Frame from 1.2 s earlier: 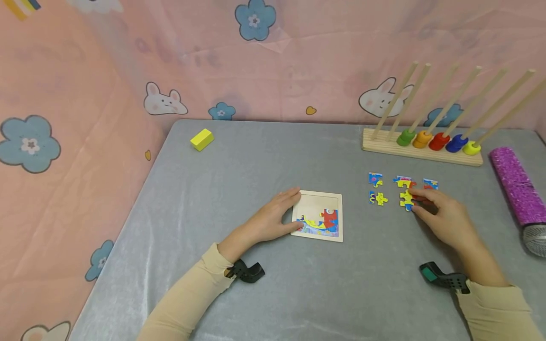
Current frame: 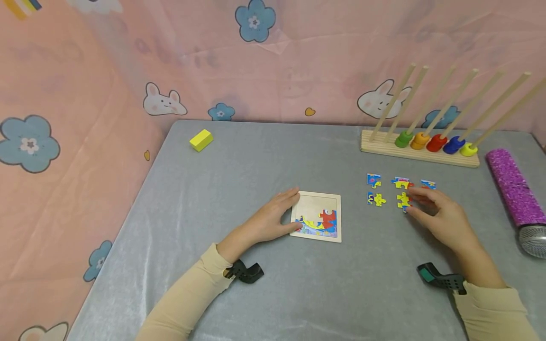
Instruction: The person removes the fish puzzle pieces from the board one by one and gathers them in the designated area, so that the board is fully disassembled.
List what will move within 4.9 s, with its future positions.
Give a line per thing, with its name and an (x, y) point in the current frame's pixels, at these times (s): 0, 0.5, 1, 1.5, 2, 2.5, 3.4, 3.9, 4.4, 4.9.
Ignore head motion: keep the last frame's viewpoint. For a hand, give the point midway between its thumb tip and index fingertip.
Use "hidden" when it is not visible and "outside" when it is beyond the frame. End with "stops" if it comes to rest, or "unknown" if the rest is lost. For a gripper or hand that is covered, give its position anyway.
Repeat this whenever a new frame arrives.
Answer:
red fish-eye puzzle piece: (328, 216) (328, 216) (328, 216) (328, 216) (328, 216) (328, 216) (328, 216) (329, 214) (351, 206) (409, 204)
right hand: (411, 198) (392, 204) (356, 212) (332, 213) (333, 217) (332, 218) (335, 217) (337, 214) (356, 205) (411, 202)

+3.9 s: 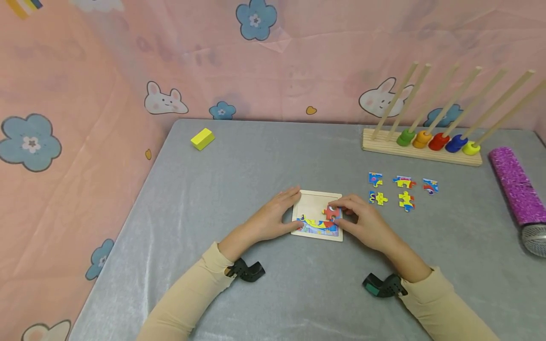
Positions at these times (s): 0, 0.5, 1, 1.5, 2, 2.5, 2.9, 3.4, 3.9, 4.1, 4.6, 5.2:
red fish-eye puzzle piece: (331, 213) (352, 205) (411, 203) (430, 206) stops
right hand: (339, 213) (357, 204) (413, 201) (436, 204) (437, 203) (438, 202) (439, 201) (413, 202) (375, 212) (358, 212) (320, 214) (309, 220)

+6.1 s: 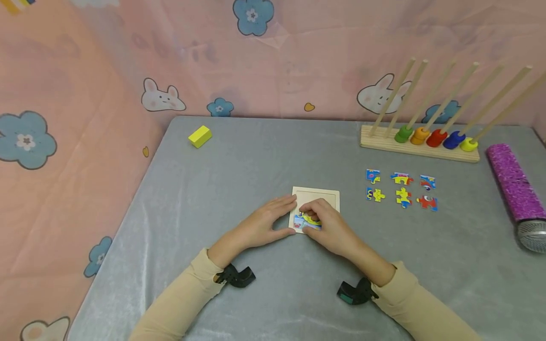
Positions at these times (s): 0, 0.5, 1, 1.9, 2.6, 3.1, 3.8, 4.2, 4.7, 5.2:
blue corner puzzle piece with yellow tail: (300, 221) (301, 220) (302, 219) (372, 214) stops
right hand: (309, 219) (308, 220) (311, 217) (377, 211) (379, 213) (379, 213) (354, 215) (330, 218) (318, 223) (317, 226)

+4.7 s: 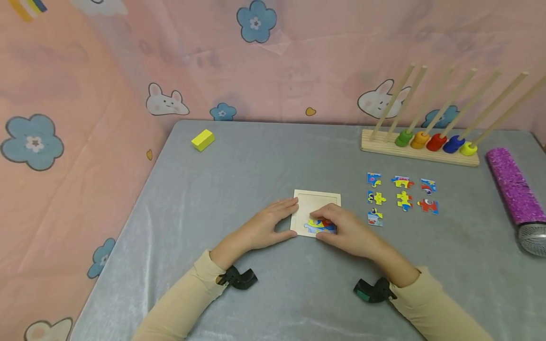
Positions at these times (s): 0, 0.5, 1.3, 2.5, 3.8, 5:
yellow and blue fish-belly puzzle piece: (315, 225) (316, 227) (316, 226) (319, 223) (406, 222) (405, 222)
right hand: (320, 225) (319, 228) (320, 228) (324, 223) (409, 221) (410, 222)

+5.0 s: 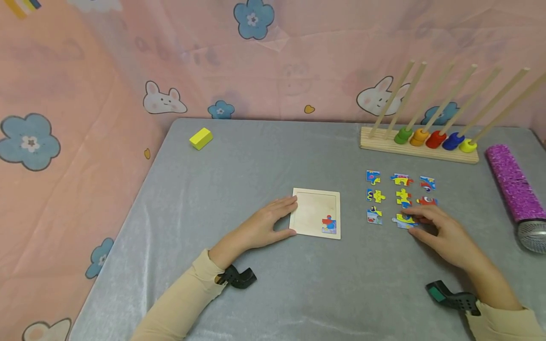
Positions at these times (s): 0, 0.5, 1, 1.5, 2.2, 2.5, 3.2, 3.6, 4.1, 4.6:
red and blue corner puzzle piece: (329, 224) (329, 224) (329, 224) (329, 224) (329, 224) (330, 224) (329, 224) (328, 223) (330, 222) (359, 212)
right hand: (410, 220) (411, 216) (384, 218) (348, 218) (334, 224) (335, 225) (334, 225) (333, 223) (335, 220) (364, 210)

